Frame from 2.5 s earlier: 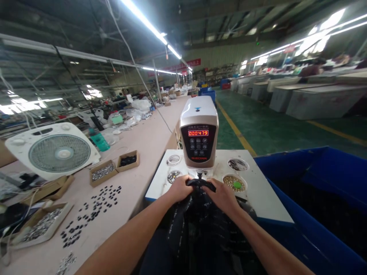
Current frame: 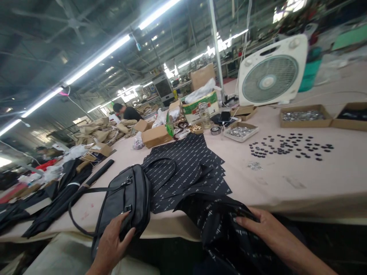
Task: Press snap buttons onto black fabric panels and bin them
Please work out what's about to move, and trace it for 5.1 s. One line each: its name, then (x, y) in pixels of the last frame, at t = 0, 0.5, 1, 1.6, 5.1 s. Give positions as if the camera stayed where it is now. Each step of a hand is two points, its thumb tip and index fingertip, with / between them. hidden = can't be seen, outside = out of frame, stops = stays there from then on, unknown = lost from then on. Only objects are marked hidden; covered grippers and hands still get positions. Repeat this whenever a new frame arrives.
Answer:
black printed fabric panel: (227, 233) (222, 231) (219, 233) (227, 238) (240, 132)
black leather handbag: (122, 208) (125, 211) (124, 214) (121, 214) (133, 200)
left hand: (132, 225)/(130, 213) (149, 185)/(143, 180) (135, 186)/(141, 183) (144, 192)/(142, 190) (162, 175)/(162, 177)
right hand: (234, 215)/(226, 214) (236, 222)/(228, 220) (233, 221)/(224, 218) (240, 224)/(232, 222) (246, 120)/(250, 127)

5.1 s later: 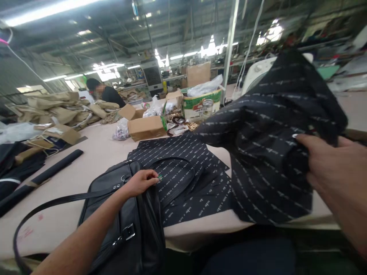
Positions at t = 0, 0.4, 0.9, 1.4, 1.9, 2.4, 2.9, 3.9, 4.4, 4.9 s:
black printed fabric panel: (275, 141) (189, 191) (176, 182) (172, 178) (172, 178) (171, 176) (169, 174) (174, 174) (187, 183) (199, 186)
black leather handbag: (122, 222) (119, 212) (118, 209) (115, 213) (115, 213) (116, 214) (115, 213) (116, 214) (116, 212) (118, 216)
left hand: (159, 180)/(157, 182) (166, 184)/(165, 188) (165, 181)/(165, 185) (164, 180)/(165, 178) (163, 181)/(165, 177) (162, 181)/(165, 178) (164, 178)/(165, 174) (162, 181)/(166, 179) (162, 181)/(166, 174) (162, 179)/(164, 174)
right hand: (298, 129)/(285, 137) (182, 172)/(188, 179) (171, 179)/(175, 184) (168, 180)/(172, 185) (170, 181)/(172, 186) (168, 181)/(166, 183) (170, 185)/(160, 182) (167, 179)/(170, 187) (175, 166)/(178, 172) (195, 173)/(197, 175)

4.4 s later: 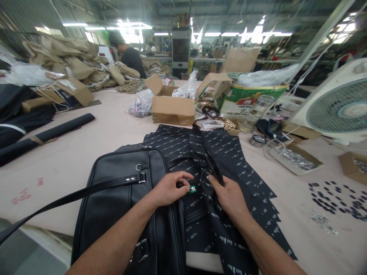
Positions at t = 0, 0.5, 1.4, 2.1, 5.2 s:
black printed fabric panel: (221, 202) (236, 210) (251, 229) (244, 204) hidden
black leather handbag: (127, 214) (130, 220) (96, 207) hidden (75, 155)
black printed fabric panel: hidden hidden (181, 186) (181, 186) (201, 190)
left hand: (189, 189)/(194, 180) (193, 190)/(195, 182) (63, 227)/(70, 196) unknown
right hand: (209, 174)/(207, 181) (237, 194)/(231, 192) (247, 202)/(235, 198) (245, 203)/(237, 201) unknown

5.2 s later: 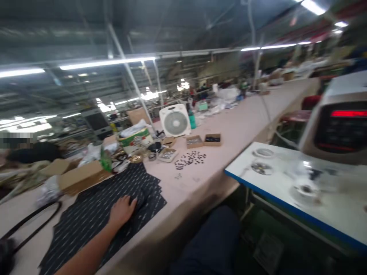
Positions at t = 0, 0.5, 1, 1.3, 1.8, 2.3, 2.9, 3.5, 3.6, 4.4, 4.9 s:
black printed fabric panel: (106, 210) (116, 207) (148, 209) (160, 207) (180, 209) (186, 206) (200, 205) (216, 227) (225, 230) (213, 245) (218, 245)
left hand: (136, 201)/(132, 198) (123, 198)/(126, 195) (171, 214)/(166, 196) (159, 208)/(160, 194) (181, 175)/(184, 159) (183, 165)/(182, 169) (199, 170)/(203, 173) (207, 191)/(210, 192) (214, 187)/(217, 192) (220, 215)/(226, 214) (217, 217)/(220, 214)

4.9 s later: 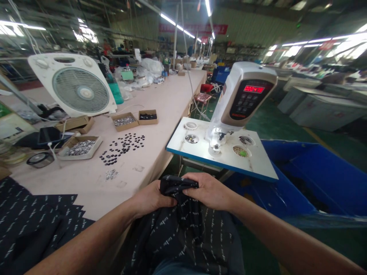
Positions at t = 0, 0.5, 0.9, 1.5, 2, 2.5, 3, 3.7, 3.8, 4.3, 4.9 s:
black printed fabric panel: (181, 225) (174, 217) (196, 194) (200, 196) (199, 200) (196, 219) (190, 243) (182, 240) (181, 240) (180, 243) (178, 237)
small black snap button: hidden hidden hidden (143, 143) (144, 144) (185, 178) (190, 230) (183, 226) (181, 225) (179, 224) hidden
left hand: (178, 205)/(179, 197) (176, 196)/(177, 192) (184, 198)/(183, 196) (191, 217)/(189, 213) (186, 222)/(190, 212) (180, 218)/(186, 214) (182, 239)/(188, 234) (173, 236)/(180, 233) (172, 235)/(178, 232) (172, 234)/(179, 232) (171, 234)/(178, 229)
right hand: (186, 191)/(180, 188) (181, 188)/(173, 183) (162, 157)/(159, 154) (144, 145)/(144, 146) (145, 143)/(145, 145) (183, 179)/(185, 175) (191, 233)/(190, 233) (185, 225)/(185, 209) (184, 225)/(182, 208) (183, 226)/(179, 213) (183, 252)/(176, 212)

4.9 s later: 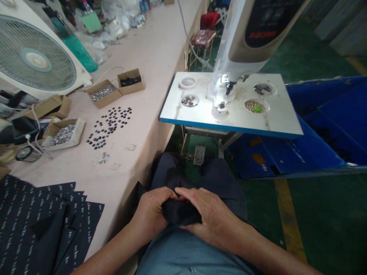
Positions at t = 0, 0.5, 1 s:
black printed fabric panel: (179, 212) (185, 207) (188, 207)
left hand: (173, 208)/(179, 204) (187, 217)/(183, 213) (190, 215)/(189, 211)
right hand: (185, 225)/(175, 190) (188, 208)/(179, 190) (189, 206)/(184, 192)

